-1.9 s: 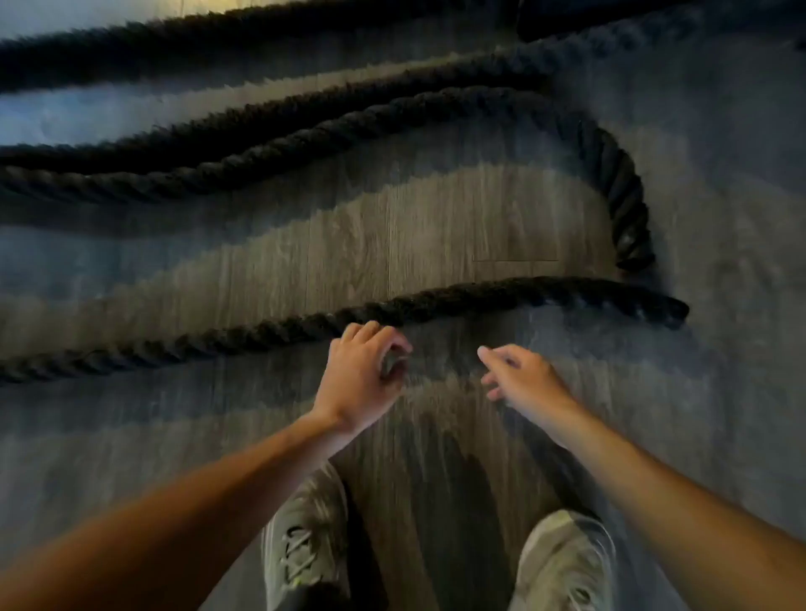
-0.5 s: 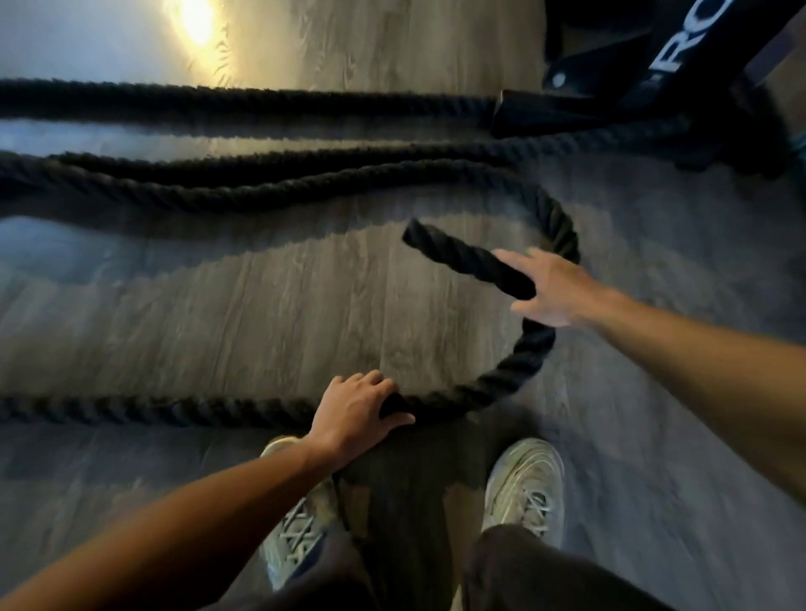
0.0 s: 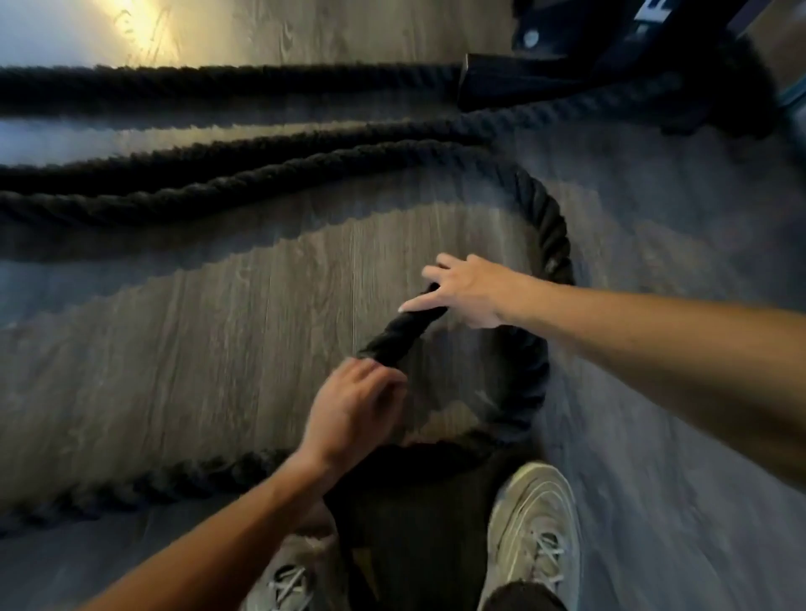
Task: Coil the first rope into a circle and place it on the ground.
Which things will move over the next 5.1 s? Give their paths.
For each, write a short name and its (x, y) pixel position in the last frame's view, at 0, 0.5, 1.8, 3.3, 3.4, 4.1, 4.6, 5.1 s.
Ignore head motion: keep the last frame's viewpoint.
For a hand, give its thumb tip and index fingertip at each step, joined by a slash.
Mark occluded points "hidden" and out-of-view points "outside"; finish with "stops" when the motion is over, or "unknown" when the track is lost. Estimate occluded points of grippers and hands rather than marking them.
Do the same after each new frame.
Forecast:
thick black battle rope: (497, 422) (469, 447) (398, 371) (393, 372) (396, 384) (383, 347) (430, 386) (459, 399)
left hand: (396, 389)/(395, 377) (378, 379)/(374, 352) (430, 380)/(379, 380) (413, 409)/(394, 371) (362, 414)/(372, 369) (392, 368)/(357, 353) (387, 368)/(398, 331) (378, 397)/(415, 351)
right hand: (458, 305)/(398, 300) (496, 359)/(523, 319) (433, 353)/(454, 349) (408, 348)/(453, 297) (410, 347)/(455, 294) (415, 325)/(458, 297) (437, 330)/(473, 277) (446, 310)/(415, 245)

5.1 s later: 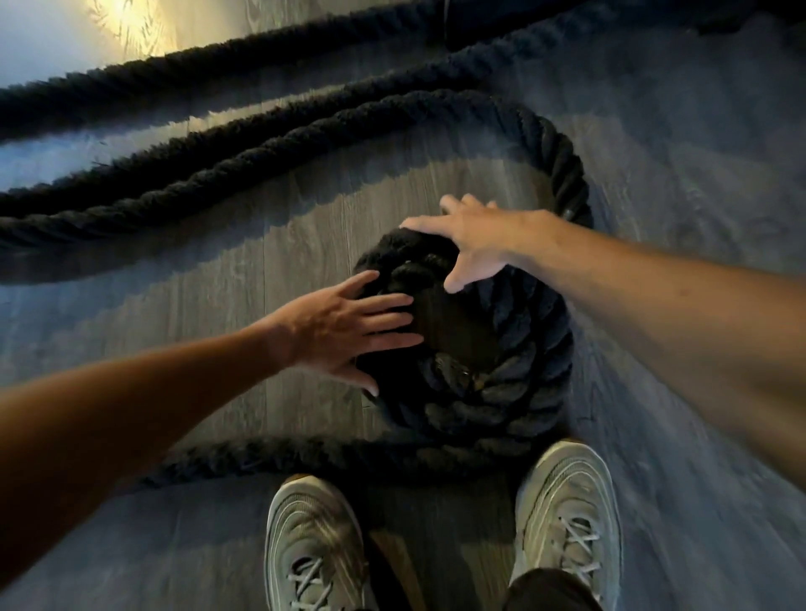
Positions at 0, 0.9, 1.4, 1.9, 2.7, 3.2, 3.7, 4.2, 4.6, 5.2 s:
thick black battle rope: (472, 378) (407, 335) (407, 339) (396, 342) (390, 338) (399, 341) (393, 341) (396, 340) (390, 335) (401, 337)
left hand: (383, 384)/(419, 331) (373, 330)/(374, 314) (346, 318)/(326, 249) (303, 297)/(283, 262) (293, 309)/(266, 300) (301, 302)/(279, 339) (301, 347)/(252, 292) (281, 278)/(252, 253) (303, 350)/(240, 306) (282, 287)/(262, 264)
right hand: (448, 283)/(407, 215) (487, 290)/(490, 250) (431, 360)/(435, 315) (418, 329)/(415, 291) (461, 318)/(487, 272) (472, 334)/(515, 297) (473, 306)/(497, 258) (461, 371)/(512, 335) (490, 275)/(506, 256) (472, 366)/(519, 342)

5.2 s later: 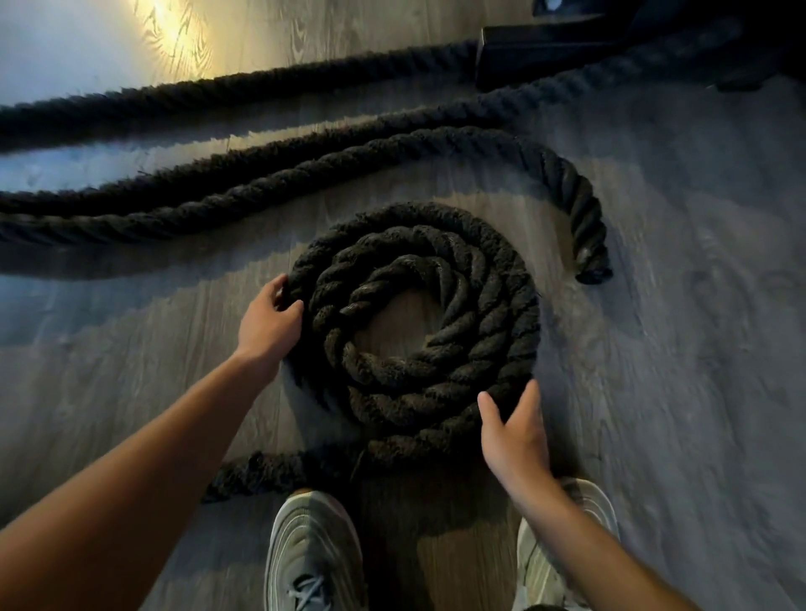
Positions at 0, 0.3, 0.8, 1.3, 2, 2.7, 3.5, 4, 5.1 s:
thick black battle rope: (416, 359) (409, 359) (420, 372) (409, 357) (409, 346) (410, 342) (408, 351) stops
left hand: (305, 302)/(287, 278) (318, 356)/(276, 318) (307, 294)/(279, 266) (332, 361)/(272, 312) (301, 311)/(269, 275) (289, 287)/(263, 270) (291, 313)/(265, 296) (305, 351)/(262, 312) (323, 373)/(266, 336)
right hand: (484, 394)/(531, 374) (511, 306)/(532, 288) (487, 395)/(531, 375) (518, 279)/(538, 263) (512, 340)/(549, 312) (494, 398)/(542, 379) (506, 375)/(552, 350) (536, 300)/(555, 279) (541, 284)/(560, 265)

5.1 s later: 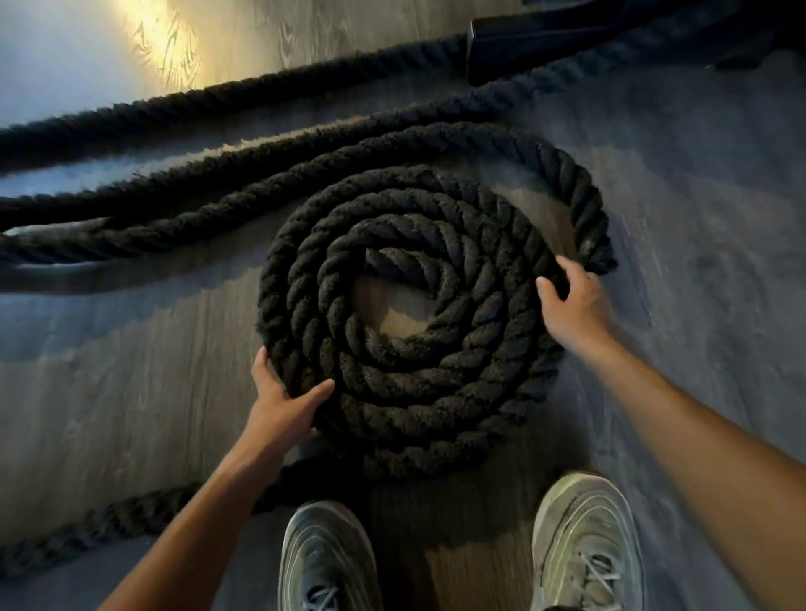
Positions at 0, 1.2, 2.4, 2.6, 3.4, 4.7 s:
left hand: (327, 380)/(269, 345) (285, 323)/(245, 316) (281, 319)/(257, 292) (291, 344)/(252, 313) (283, 310)/(257, 302) (302, 394)/(243, 354)
right hand: (544, 278)/(562, 258) (526, 364)/(565, 354) (529, 357)/(573, 339) (536, 329)/(574, 306) (529, 359)/(576, 347) (543, 285)/(566, 246)

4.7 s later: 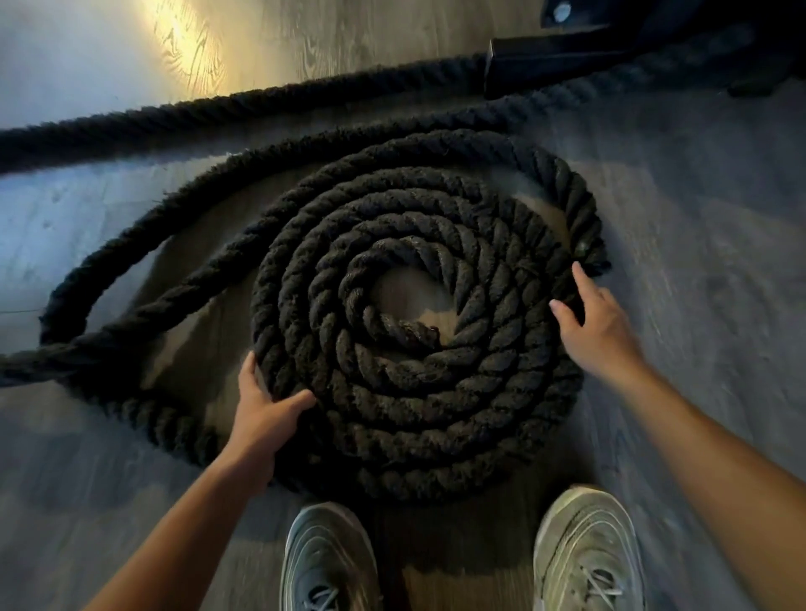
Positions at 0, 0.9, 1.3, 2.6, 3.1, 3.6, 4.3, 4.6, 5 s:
thick black battle rope: (416, 346) (418, 343) (423, 337) (437, 335) (440, 329) (446, 308) stops
thick black battle rope: (271, 224) (271, 224) (271, 224) (271, 224) (270, 286) (265, 299) (369, 301) (354, 321) (315, 344)
left hand: (311, 396)/(255, 354) (295, 354)/(252, 326) (292, 340)/(250, 323) (303, 357)/(262, 338) (313, 340)/(293, 324) (285, 325)/(257, 314) (358, 259)/(350, 269) (388, 342)/(366, 339) (384, 351)/(359, 307)
right hand: (553, 299)/(577, 262) (569, 312)/(583, 274) (567, 360)/(585, 324) (578, 362)/(606, 328) (596, 322)/(613, 286) (573, 333)/(585, 287) (352, 350)/(378, 318) (405, 311)/(394, 321) (358, 285)/(377, 268)

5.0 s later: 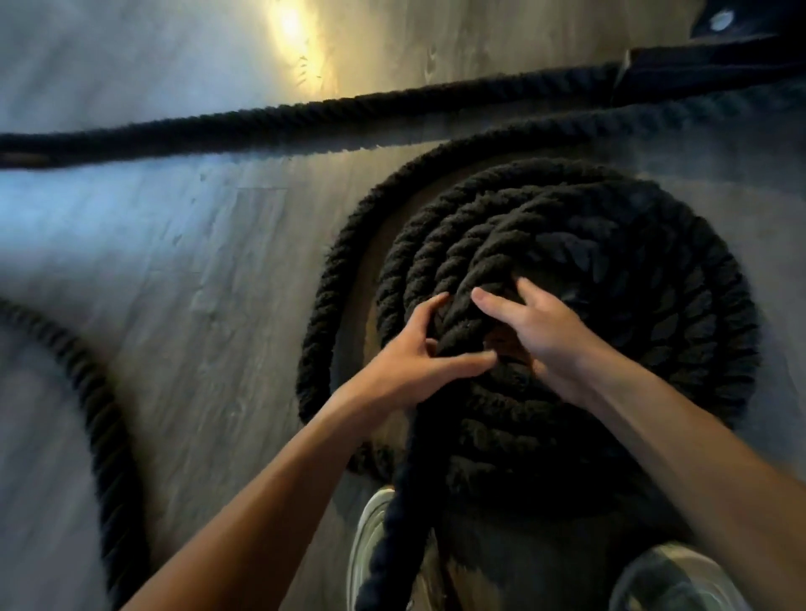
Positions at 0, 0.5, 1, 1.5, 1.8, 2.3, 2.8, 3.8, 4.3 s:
thick black battle rope: (579, 315) (579, 315) (579, 315) (554, 331) (567, 323) (558, 343) (563, 325) (625, 334) (632, 330)
thick black battle rope: (456, 340) (258, 339) (274, 362) (296, 325) stops
left hand: (489, 357)/(464, 310) (293, 306)/(255, 272) (266, 328)/(254, 305) (507, 358)/(513, 325) (553, 344)/(516, 325) (582, 315)/(529, 325) (521, 329)/(534, 297) (617, 288)/(649, 256) (623, 284)/(600, 239)
right hand: (472, 289)/(484, 274) (469, 349)/(465, 333) (494, 363)/(499, 329) (577, 395)/(603, 363) (590, 400)/(616, 368) (640, 376)/(689, 341) (648, 361)/(691, 330) (725, 390)/(750, 369) (702, 405)/(746, 383)

